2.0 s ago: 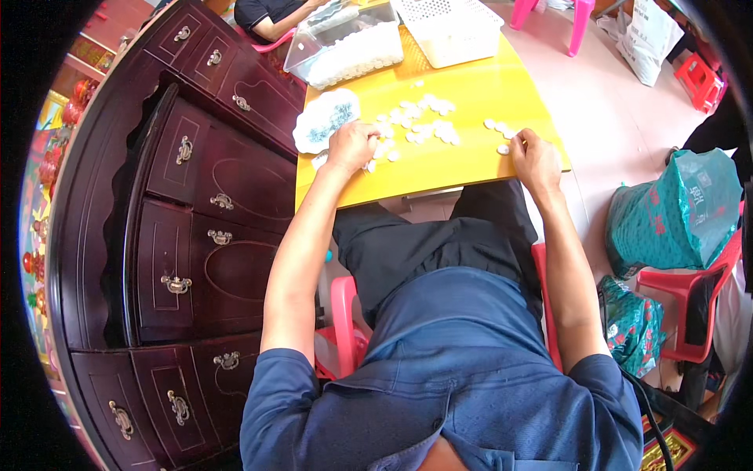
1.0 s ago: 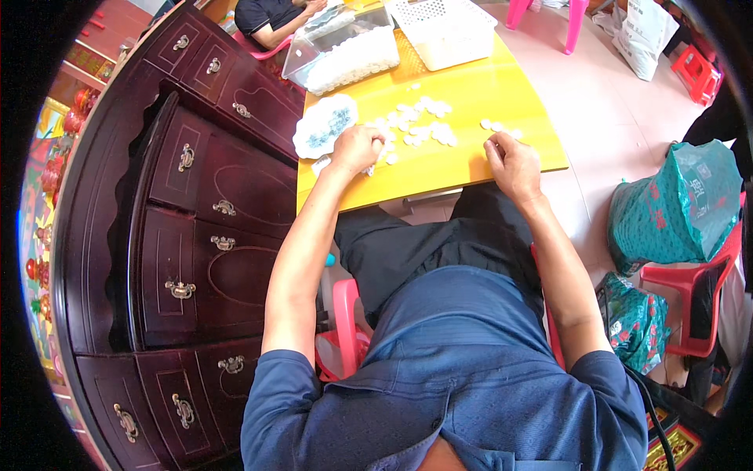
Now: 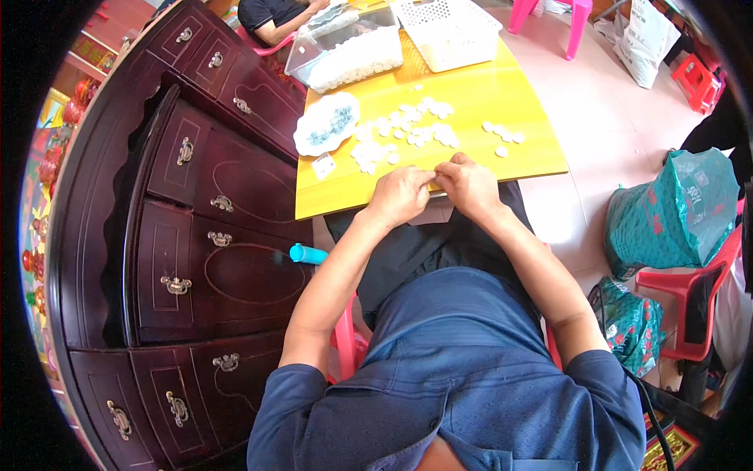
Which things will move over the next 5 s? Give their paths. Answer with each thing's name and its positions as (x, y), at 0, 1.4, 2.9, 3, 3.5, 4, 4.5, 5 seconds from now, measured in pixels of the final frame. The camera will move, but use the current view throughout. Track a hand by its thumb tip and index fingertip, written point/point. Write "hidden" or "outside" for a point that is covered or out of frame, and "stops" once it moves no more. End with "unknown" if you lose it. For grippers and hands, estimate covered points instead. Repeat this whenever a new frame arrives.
left hand: (424, 185)/(432, 178) (418, 179)/(419, 176) (426, 183)/(427, 174) (426, 183)/(427, 174) (414, 178)/(415, 164) (384, 155)/(384, 146) (394, 145)/(388, 143) (410, 174)/(411, 164)

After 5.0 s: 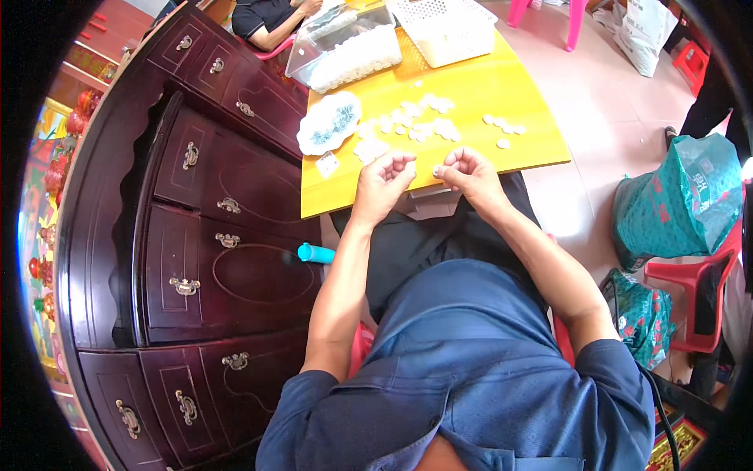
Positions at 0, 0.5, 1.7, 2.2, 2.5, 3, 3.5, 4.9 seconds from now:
small white plastic insert: (437, 172) (435, 175) (448, 159) (452, 154) (453, 154) (445, 159) (431, 178) (428, 184)
white oval plastic shell: (411, 166) (417, 172) (469, 196) (469, 198) (463, 201) (466, 203) (410, 174) (423, 183)
left hand: (412, 169)/(412, 159) (420, 180)/(420, 165) (468, 194)/(468, 190) (469, 201)/(469, 190) (465, 201)/(461, 197) (469, 205)/(467, 197) (414, 181)/(411, 168) (426, 190)/(427, 176)
right hand: (439, 170)/(446, 166) (437, 173)/(443, 169) (453, 157)/(457, 158) (455, 154)/(456, 153) (456, 153)/(458, 151) (448, 157)/(456, 155) (435, 176)/(439, 167) (431, 184)/(428, 179)

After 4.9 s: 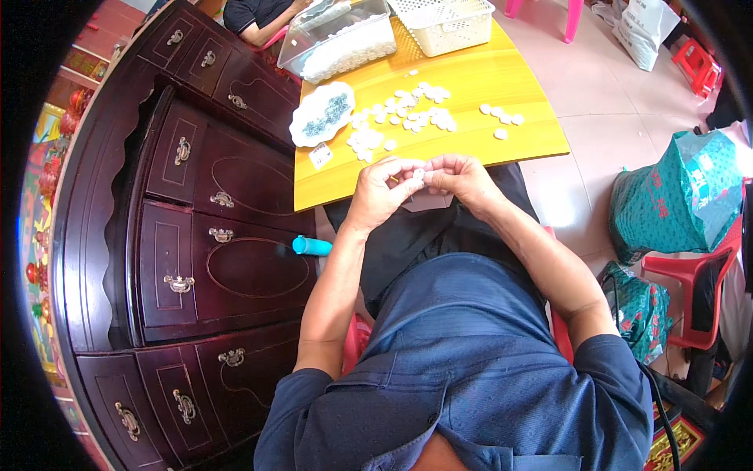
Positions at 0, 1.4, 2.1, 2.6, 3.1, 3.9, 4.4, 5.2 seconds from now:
white oval plastic shell: (418, 174) (420, 171) (428, 163) (473, 134) (478, 128) (486, 119) stops
left hand: (422, 181)/(422, 167) (426, 180)/(424, 165) (429, 168)/(430, 158) (387, 156)/(383, 142) (392, 143)/(387, 144) (424, 150)/(430, 154) (429, 151)/(434, 156) (436, 161)/(436, 152)
right hand: (426, 176)/(423, 170) (429, 167)/(423, 174) (434, 162)/(429, 169) (478, 132)/(483, 134) (495, 124)/(501, 125) (437, 156)/(437, 153) (436, 155)/(438, 161) (438, 157)/(437, 165)

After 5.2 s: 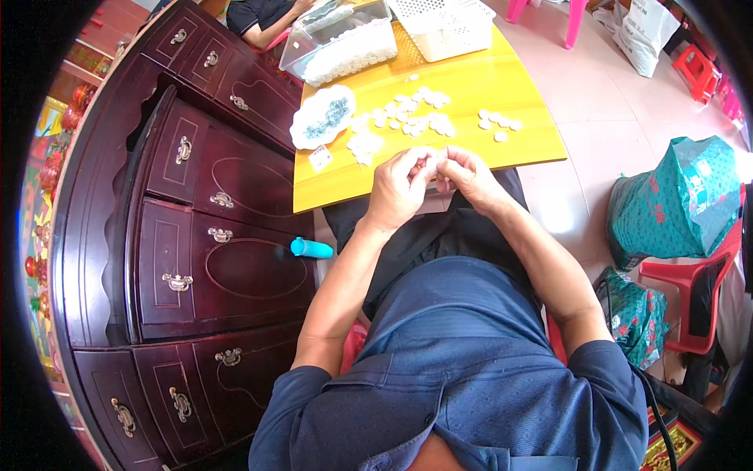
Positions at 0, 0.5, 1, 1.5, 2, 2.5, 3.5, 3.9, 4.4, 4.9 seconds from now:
white oval plastic shell: (433, 158) (426, 160) (426, 166) (419, 168) (420, 167) (419, 174) (442, 169) (479, 154) (500, 147) (489, 137)
left hand: (434, 165)/(433, 156) (422, 165)/(419, 158) (420, 174)/(420, 166) (417, 175)/(418, 163) (420, 175)/(420, 161) (420, 180)/(423, 168) (445, 172)/(443, 161) (404, 158)/(403, 152) (402, 141)/(406, 126) (404, 138)/(409, 126)
right hand: (436, 162)/(435, 169) (437, 156)/(432, 165) (432, 166)/(428, 172) (427, 168)/(428, 176) (429, 167)/(428, 174) (428, 169)/(424, 180) (452, 165)/(448, 173) (483, 152)/(489, 156) (507, 145)/(513, 148) (484, 146)/(489, 146)

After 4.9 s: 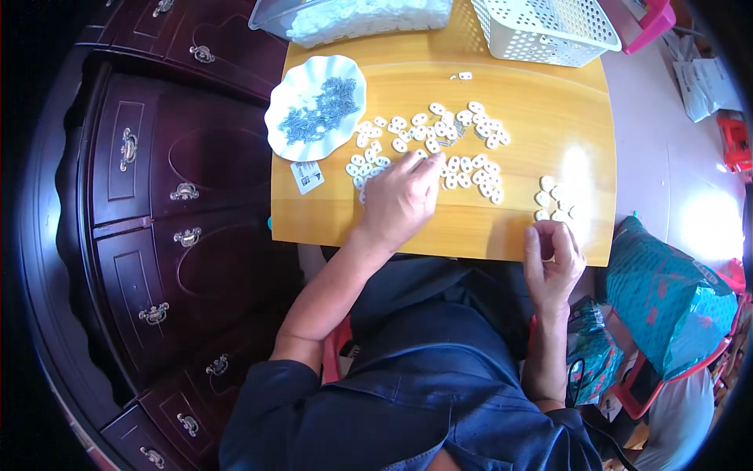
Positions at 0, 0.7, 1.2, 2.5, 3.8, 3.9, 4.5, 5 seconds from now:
thin metal pin: hidden hidden hidden (402, 242) (431, 235) (431, 234) (439, 233) (438, 233)
left hand: (430, 174)/(441, 157) (427, 195)/(422, 195) (378, 241)/(379, 235) (396, 242)/(404, 236) (425, 238)/(428, 232) (424, 235)/(428, 230) (430, 232)/(436, 219) (430, 232)/(436, 218)
right hand: (532, 228)/(538, 232) (490, 238)/(496, 242) (404, 206)/(397, 192) (437, 237)/(440, 234) (457, 231)/(446, 223) (455, 234)/(446, 224) (451, 238)/(449, 228) (448, 240)/(454, 231)

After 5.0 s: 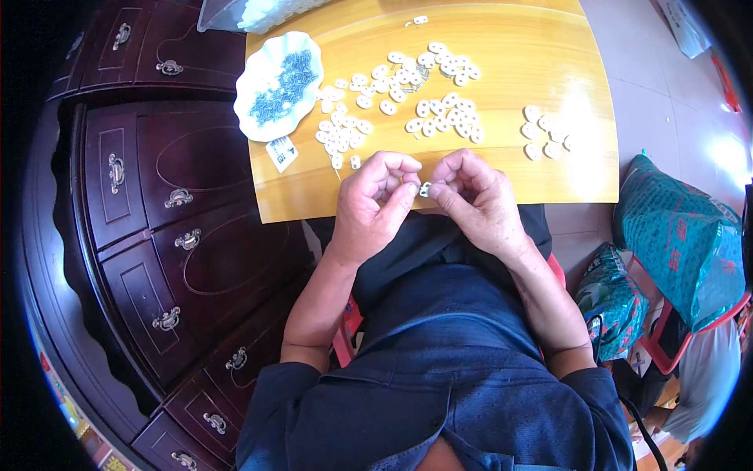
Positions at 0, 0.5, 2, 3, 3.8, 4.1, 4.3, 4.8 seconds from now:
small white plastic insert: (425, 190) (426, 191) (432, 184) (458, 162) (454, 168) (441, 174) (439, 176) (433, 183)
thin metal pin: (420, 185) (423, 186) (424, 180) (457, 152) (449, 159) (435, 167) (433, 170) (425, 177)
white oval plastic shell: (337, 161) (337, 161) (341, 162) hidden (456, 211) (409, 180) stops
left hand: (412, 186)/(414, 169) (413, 186)/(415, 172) (342, 167)/(338, 168) (471, 230)/(477, 229) (450, 212)/(452, 203) (404, 185)/(407, 180) (408, 183)/(411, 174) (408, 183)/(412, 161)
right hand: (433, 191)/(438, 180) (432, 191)/(440, 184) (439, 181)/(451, 181) (464, 163)/(471, 158) (462, 168)/(469, 158) (450, 175)/(458, 164) (447, 177)/(455, 167) (440, 181)/(448, 174)

